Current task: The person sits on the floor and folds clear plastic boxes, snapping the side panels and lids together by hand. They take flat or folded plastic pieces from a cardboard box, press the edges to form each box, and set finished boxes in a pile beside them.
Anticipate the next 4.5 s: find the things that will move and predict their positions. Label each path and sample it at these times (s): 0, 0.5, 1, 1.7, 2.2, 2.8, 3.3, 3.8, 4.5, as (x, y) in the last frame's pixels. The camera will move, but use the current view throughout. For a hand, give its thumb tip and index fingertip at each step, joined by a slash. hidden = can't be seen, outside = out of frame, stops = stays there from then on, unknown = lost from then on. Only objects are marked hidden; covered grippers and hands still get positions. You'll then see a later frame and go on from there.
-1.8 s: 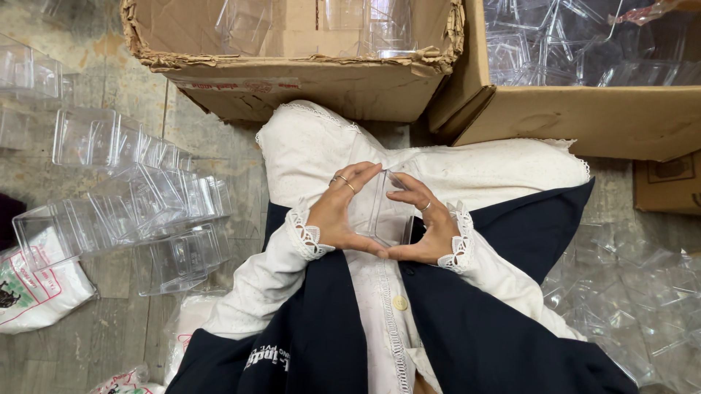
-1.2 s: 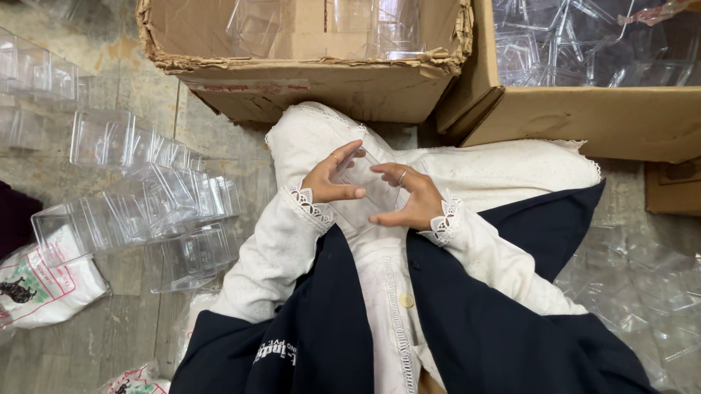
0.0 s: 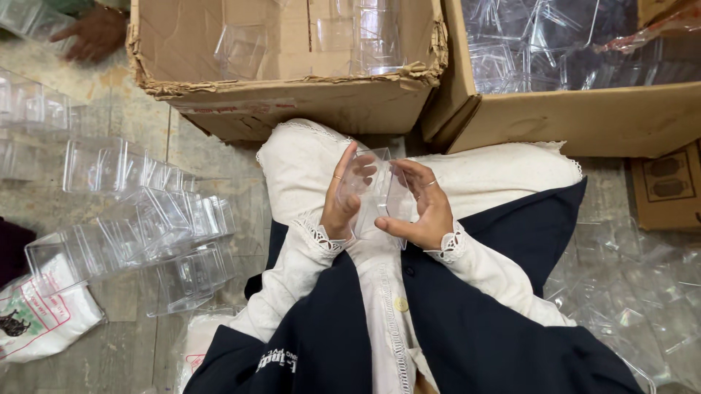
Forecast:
clear plastic box: (375, 193) (377, 202) (346, 187) (352, 185) (351, 192) (159, 286) hidden hidden hidden
stacked pile of clear plastic boxes: (159, 228) (159, 228) (159, 228) (159, 228) (159, 228) (159, 228) (159, 228) (149, 225) (114, 218)
left hand: (351, 201)/(353, 145) (370, 216)/(355, 153) (316, 168)/(343, 159) (349, 185)/(332, 172) (332, 204)/(325, 193) (145, 307)/(169, 302) (181, 312)/(227, 288) (169, 286)/(198, 260) (123, 265)/(147, 249)
right hand: (383, 222)/(401, 162) (380, 223)/(402, 166) (366, 223)/(363, 159) (356, 209)/(365, 158) (383, 199)/(372, 181) (358, 203)/(351, 183) (217, 171)/(236, 179) (193, 183)/(207, 197) (156, 186)/(181, 192)

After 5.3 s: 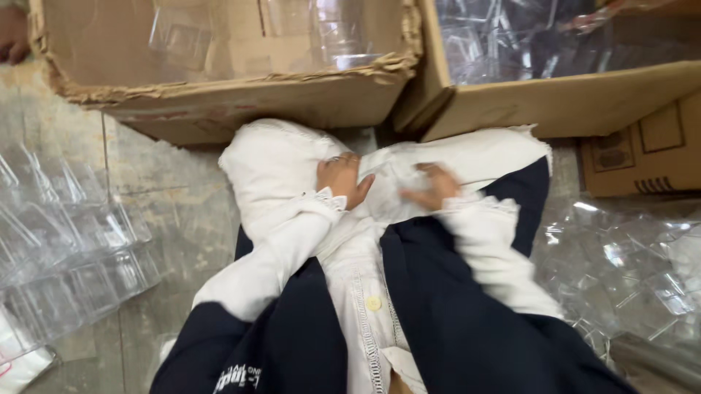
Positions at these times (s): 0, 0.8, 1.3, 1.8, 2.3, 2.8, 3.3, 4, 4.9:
clear plastic box: hidden hidden outside outside (409, 168) (372, 202) (354, 193) (399, 222) (408, 240)
clear plastic lid: (407, 184) (482, 191) (488, 175) (497, 151) (400, 132) (390, 200) (370, 184) (397, 190) (398, 202)
left hand: (370, 178)/(358, 164) outside (274, 2)/outside outside (376, 162)/(362, 114) (347, 183)/(349, 157) (279, 158)/(334, 147) (315, 186)/(341, 149) (367, 222)/(356, 157)
right hand: (399, 196)/(410, 168) (489, 186)/(490, 187) (489, 178)/(495, 186) (486, 145)/(495, 143) (385, 173)/(390, 146) (384, 210)/(389, 189) (377, 203)/(383, 158) (384, 232)/(404, 183) (393, 236)/(406, 169)

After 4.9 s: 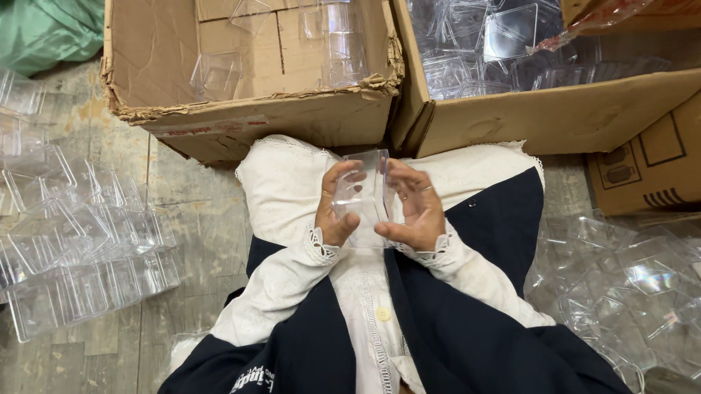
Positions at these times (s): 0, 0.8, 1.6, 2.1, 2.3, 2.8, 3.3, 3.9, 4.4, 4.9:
clear plastic box: (361, 202) (349, 190) (193, 234) hidden hidden hidden (186, 236) stops
clear plastic lid: (383, 199) (368, 190) hidden hidden hidden hidden hidden hidden hidden hidden
clear plastic box: (216, 77) (216, 77) (216, 77) (223, 75) (226, 74) (243, 70) (329, 171) (334, 189) (338, 185) (332, 187)
clear plastic lid: hidden hidden hidden hidden hidden (397, 150) (355, 165) (357, 190) (361, 184) (350, 183)
left hand: (351, 214)/(348, 161) (354, 211)/(322, 169) (202, 252)/(201, 252) (237, 39)/(220, 12) (236, 81)/(225, 55) (196, 39)/outside (318, 184)/(317, 127) (328, 218)/(325, 155) (345, 211)/(324, 157) (307, 193)/(303, 147)
right hand: (378, 230)/(391, 171) (352, 222)/(362, 163) (401, 215)/(402, 199) (430, 230)/(421, 201) (406, 221)/(412, 198) (405, 179)/(408, 134) (353, 203)/(362, 146) (355, 229)/(362, 161) (350, 216)/(362, 166) (353, 224)/(343, 162)

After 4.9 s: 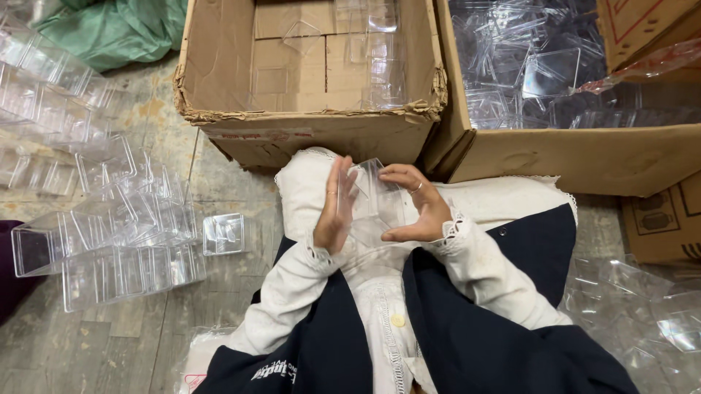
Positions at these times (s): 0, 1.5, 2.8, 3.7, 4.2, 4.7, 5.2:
clear plastic box: (367, 202) (337, 206) (337, 208) (331, 199) (329, 202) (335, 204) (331, 194)
clear plastic lid: (386, 200) (353, 206) (350, 203) hidden hidden hidden hidden
left hand: (345, 205)/(343, 162) (338, 213)/(307, 176) (347, 237)/(323, 188) (348, 223)/(310, 173) (344, 219)/(305, 172) (349, 232)/(316, 185) (350, 212)/(302, 170)
right hand: (384, 240)/(382, 179) (346, 219)/(341, 180) (340, 208)/(343, 181) (345, 228)/(345, 191) (342, 217)/(334, 176) (339, 212)/(332, 175) (343, 189)/(342, 170)

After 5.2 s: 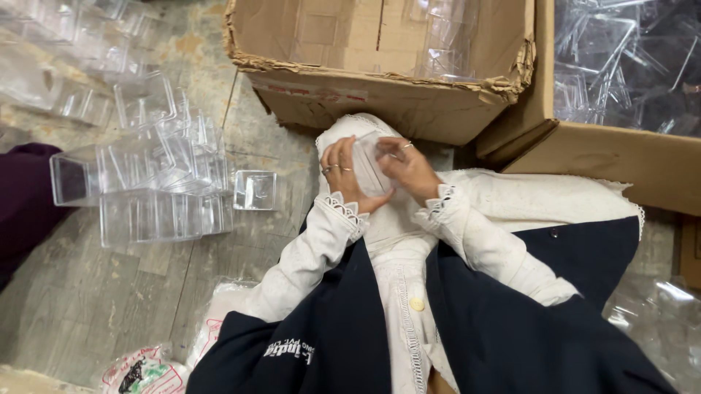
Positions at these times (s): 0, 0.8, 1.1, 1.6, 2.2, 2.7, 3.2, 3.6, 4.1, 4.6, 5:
clear plastic box: (372, 166) (246, 190) (243, 183) stops
clear plastic box: outside outside outside outside outside outside (411, 43) (462, 212) (455, 221) hidden hidden
bunch of clear plastic lids: hidden hidden hidden hidden hidden (555, 107) (542, 78) (656, 102) (493, 242) (489, 203) (484, 148)
clear plastic box: (318, 29) (318, 29) (318, 29) (318, 29) (318, 29) (318, 29) (318, 29) (318, 29) (322, 15) (326, 1) (474, 57)
left hand: (388, 189)/(347, 137) (264, 186)/(257, 192) (264, 199)/(241, 200) (384, 42)/(378, 15) (340, 28)/outside (373, 9)/outside (414, 64)/outside (458, 231)/(464, 185) (360, 18)/(358, 8) (346, 21)/(337, 19) (474, 74)/(465, 86)
right hand: (385, 162)/(385, 142) (422, 178)/(419, 160) (480, 190)/(483, 181) (423, 191)/(421, 174) (525, 136)/(527, 93) (527, 134)/(524, 105) (523, 94)/(513, 72) (638, 151)/(659, 113) (490, 257)/(488, 237) (508, 203)/(500, 182) (481, 88)/(506, 42)

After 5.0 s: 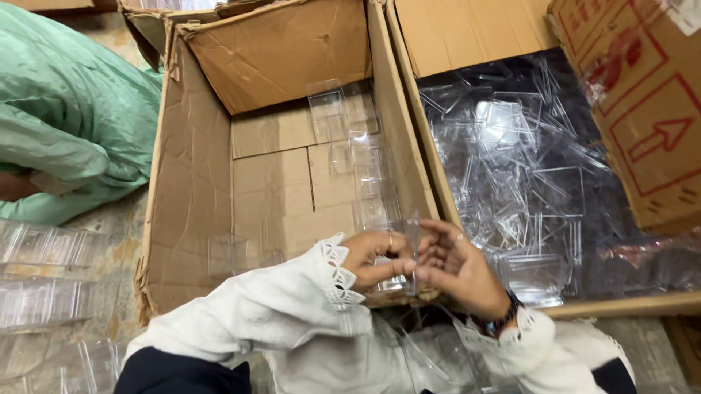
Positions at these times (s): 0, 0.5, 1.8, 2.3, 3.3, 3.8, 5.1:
clear plastic box: (396, 257) (433, 283) hidden (420, 251) outside outside outside
clear plastic box: (326, 107) (326, 107) (357, 109) (331, 168) outside hidden hidden
left hand: (403, 269)/(400, 273) (338, 113)/(330, 80) (370, 123)/(356, 115) (317, 191)/(305, 182) outside outside/(371, 363) outside/(382, 379)
right hand: (415, 279)/(425, 216) (462, 287)/(470, 261) (457, 297)/(461, 279) (443, 269)/(445, 249) outside outside/(452, 367) outside/(502, 372)

